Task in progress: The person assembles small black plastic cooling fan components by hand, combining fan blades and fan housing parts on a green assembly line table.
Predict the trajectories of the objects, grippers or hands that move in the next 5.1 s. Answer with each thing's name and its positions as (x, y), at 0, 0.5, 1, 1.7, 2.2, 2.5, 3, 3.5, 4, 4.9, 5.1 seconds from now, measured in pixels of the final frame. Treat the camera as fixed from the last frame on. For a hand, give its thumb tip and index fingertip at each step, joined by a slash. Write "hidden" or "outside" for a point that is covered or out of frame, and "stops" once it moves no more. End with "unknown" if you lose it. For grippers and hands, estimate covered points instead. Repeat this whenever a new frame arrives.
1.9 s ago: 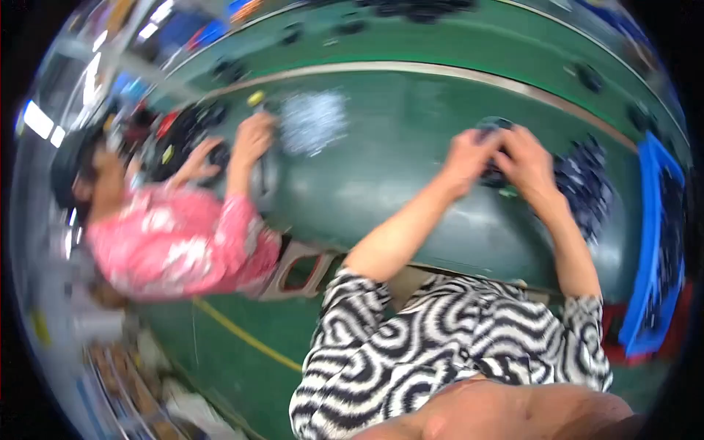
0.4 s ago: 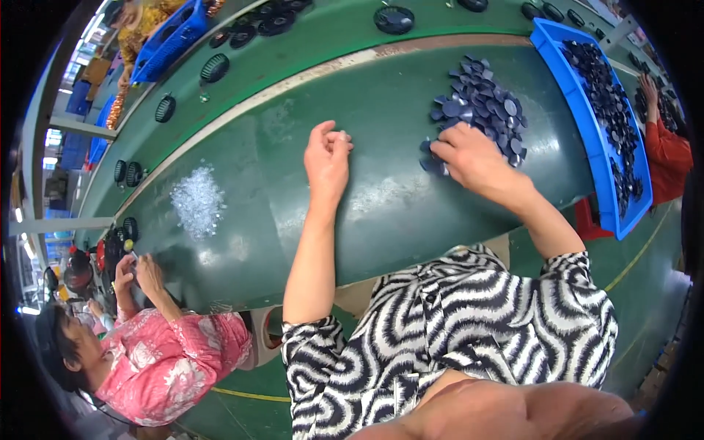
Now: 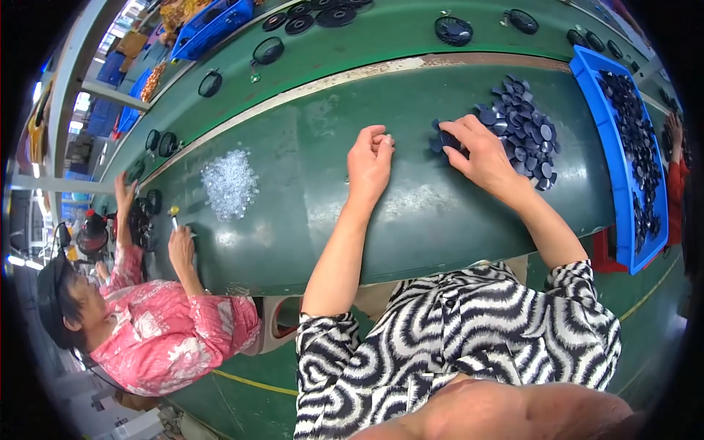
round black fan housing: (268, 51) (268, 51) (268, 51) (296, 40) (342, 93) (362, 160) (393, 136) (411, 140) (400, 139) (393, 143) (409, 151)
dark plastic fan blade: (445, 142) (433, 149) (452, 150) (450, 159) (451, 161) (484, 148) (459, 141) (420, 154) (402, 139) (384, 146) (402, 153)
left hand: (387, 139)/(384, 130) (379, 124)/(368, 104) (283, 64)/(278, 55) (316, 63)/(312, 53) (339, 90)/(335, 81) (345, 142)/(337, 131) (368, 117)/(372, 122) (400, 129)/(406, 129) (389, 128)/(390, 126) (393, 135)/(386, 128) (404, 139)/(394, 130)
right hand: (452, 152)/(446, 129) (401, 194)/(400, 173) (393, 204)/(389, 179) (388, 199)/(388, 180) (385, 200)/(387, 182) (394, 177)/(398, 150) (415, 140)/(416, 118) (415, 150)/(409, 128) (421, 131)/(419, 102) (415, 137)/(412, 107) (418, 145)/(420, 128)

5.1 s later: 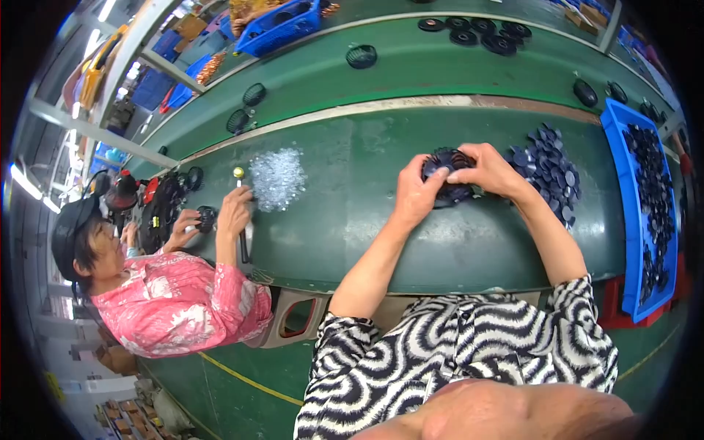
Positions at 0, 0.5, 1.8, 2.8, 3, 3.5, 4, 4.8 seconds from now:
round black fan housing: (449, 176) (477, 86) (535, 75) stops
round black fan housing: (361, 56) (361, 56) (361, 56) (424, 167) (414, 172) (426, 169) (431, 182) (439, 159)
dark plastic fan blade: (445, 175) (478, 87) (535, 76) stops
dark plastic fan blade: hidden hidden (476, 190) (475, 187) (466, 201) (469, 218) (431, 189) (440, 157)
left hand: (442, 169)/(434, 159) (415, 158)/(404, 148) (463, 162)/(461, 141) (431, 162)/(423, 152) (409, 158)/(408, 147) (416, 149)/(422, 155) (442, 158)/(448, 165) (426, 160)/(420, 153)
right hand: (454, 176)/(457, 161) (479, 117)/(483, 116) (457, 211)/(457, 195) (452, 210)/(453, 196) (458, 205)/(454, 192) (479, 222)/(481, 204) (456, 182)/(453, 162) (447, 153)/(450, 151)

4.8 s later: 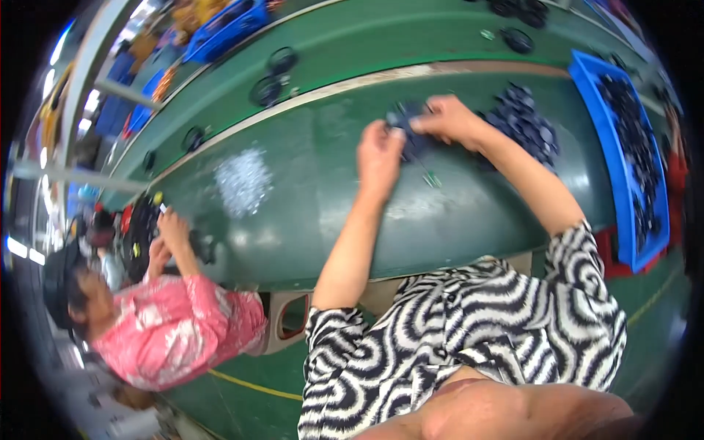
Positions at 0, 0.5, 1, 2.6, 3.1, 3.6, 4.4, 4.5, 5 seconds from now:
round black fan housing: (409, 126) (491, 47) stops
round black fan housing: (282, 60) (282, 60) (282, 60) (368, 145) (413, 132) (412, 126) (385, 164) (387, 162) (386, 150)
round black fan housing: (265, 91) (265, 91) (265, 91) (322, 154) (331, 152) stops
dark plastic fan blade: (410, 124) (544, 51) stops
dark plastic fan blade: hidden hidden (443, 142) (450, 152) (468, 156) (483, 123) (430, 154) (403, 158) (391, 150)
left hand: (399, 134)/(391, 128) (397, 137)/(394, 131) (328, 95)/(316, 84) (367, 149)/(364, 129) (400, 115)/(393, 102) (382, 130)/(387, 127) (412, 126)/(422, 138) (416, 126)/(427, 138) (431, 140)/(426, 134)
right hand: (420, 124)/(423, 122) (482, 153)/(476, 132) (464, 163)/(458, 142) (458, 157)/(457, 138) (466, 151)/(463, 140) (481, 136)/(478, 121) (464, 140)/(458, 117) (450, 149)/(443, 127) (441, 150)/(431, 130)

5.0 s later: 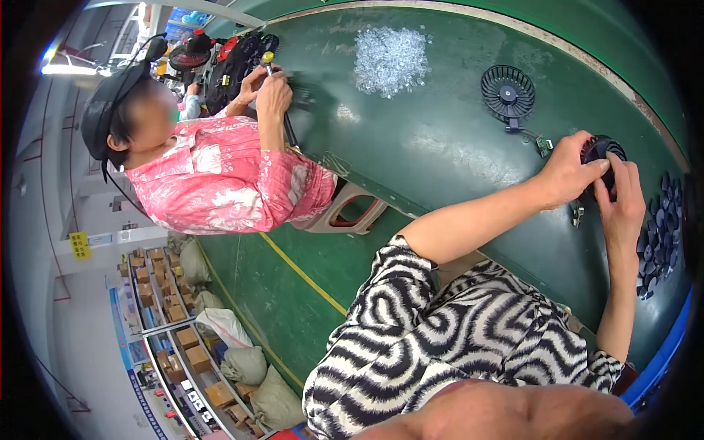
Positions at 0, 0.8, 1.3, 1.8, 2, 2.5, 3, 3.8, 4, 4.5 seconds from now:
round black fan housing: (507, 92) (507, 92) (507, 92) (507, 92) (516, 90) (564, 118) (583, 125) (609, 150) (615, 152) (639, 129)
dark plastic fan blade: hidden hidden hidden (625, 189) (626, 188) (635, 192) (633, 189) (615, 156) (617, 151) (635, 127)
left hand: (607, 166)/(603, 154) (599, 173)/(595, 155) (598, 164)/(593, 147) (568, 107)/(561, 89) (522, 69)/(509, 50) (550, 92)/(547, 98) (565, 101)/(569, 111) (589, 130)/(587, 129) (590, 131)/(585, 124) (575, 121)/(561, 93)
right hand: (603, 179)/(610, 155) (600, 186)/(602, 167) (599, 173)/(606, 172) (644, 162)/(649, 147) (625, 197)/(633, 181) (629, 189)/(641, 183) (627, 190)/(635, 177) (587, 154)/(596, 132) (602, 154)/(618, 128) (615, 113)/(619, 128)

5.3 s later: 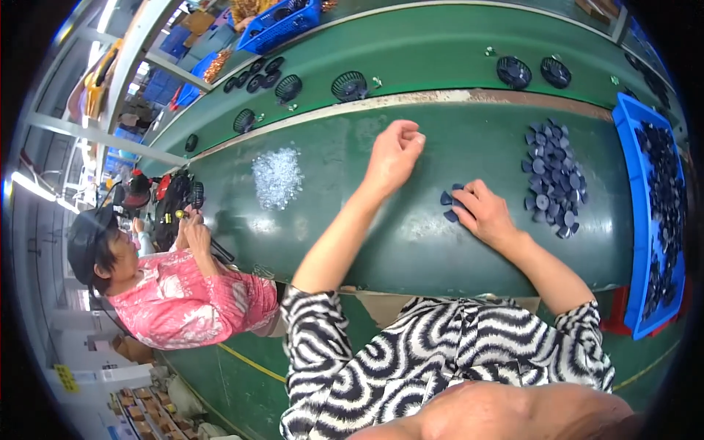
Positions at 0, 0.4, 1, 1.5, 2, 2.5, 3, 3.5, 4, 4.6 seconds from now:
round black fan housing: (350, 87) (345, 88) (418, 145) (434, 166) (432, 168) (432, 167) (439, 172) (562, 74) stops
dark plastic fan blade: (455, 203) (454, 194) (475, 204) (440, 198) (431, 171) (429, 167) (440, 167) (562, 74) stops
left hand: (418, 138)/(413, 128) (329, 94)/(326, 100) (397, 139)/(413, 143) (415, 148)/(433, 155) (437, 159)/(437, 154) (438, 160)/(436, 151) (439, 162)/(434, 155) (426, 156)/(422, 148) (414, 149)/(408, 136) (358, 69)/(340, 70)
right hand: (458, 214)/(457, 197) (446, 217)/(446, 202) (454, 214)/(451, 201) (450, 202)/(449, 176) (443, 173)/(442, 155) (446, 176)/(440, 153) (448, 174)/(460, 164) (535, 131)/(545, 111) (456, 183)/(449, 172) (451, 197)/(445, 183)

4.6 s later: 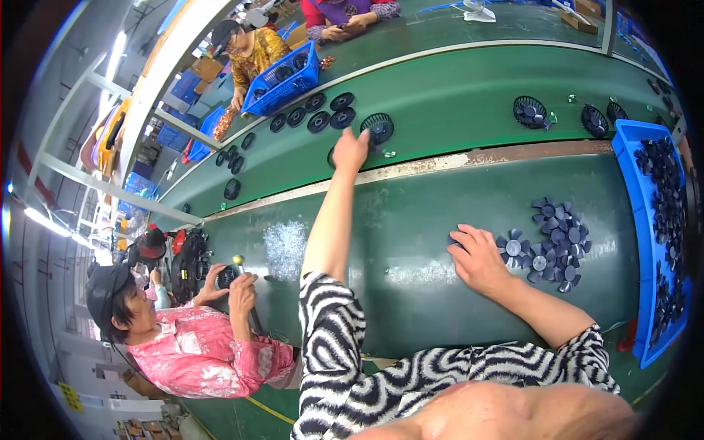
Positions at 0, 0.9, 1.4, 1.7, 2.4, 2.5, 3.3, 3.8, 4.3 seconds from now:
round black fan housing: (377, 129) (414, 132) (380, 243) (421, 221) (428, 232) (427, 233) (438, 239) (443, 240) (455, 242)
round black fan housing: (338, 157) (375, 134) (344, 218) stops
dark plastic fan blade: (462, 244) (459, 243) (462, 240) (468, 244) (472, 232) (476, 231) (474, 242) (443, 239) (456, 237)
left hand: (368, 134)/(351, 134) (392, 128)/(386, 124) (365, 224)/(360, 223) (403, 221)/(399, 211) (413, 223)/(426, 227) (421, 227)/(426, 227) (419, 228)/(434, 229) (441, 237)/(443, 228) (452, 242)/(449, 230)
right hand: (461, 261)/(456, 249) (459, 263)/(453, 252) (463, 252)/(458, 244) (469, 239)/(466, 231) (485, 252)/(480, 230) (492, 248)/(488, 227) (478, 263)/(481, 245) (452, 250)/(449, 227) (459, 249)/(460, 229)

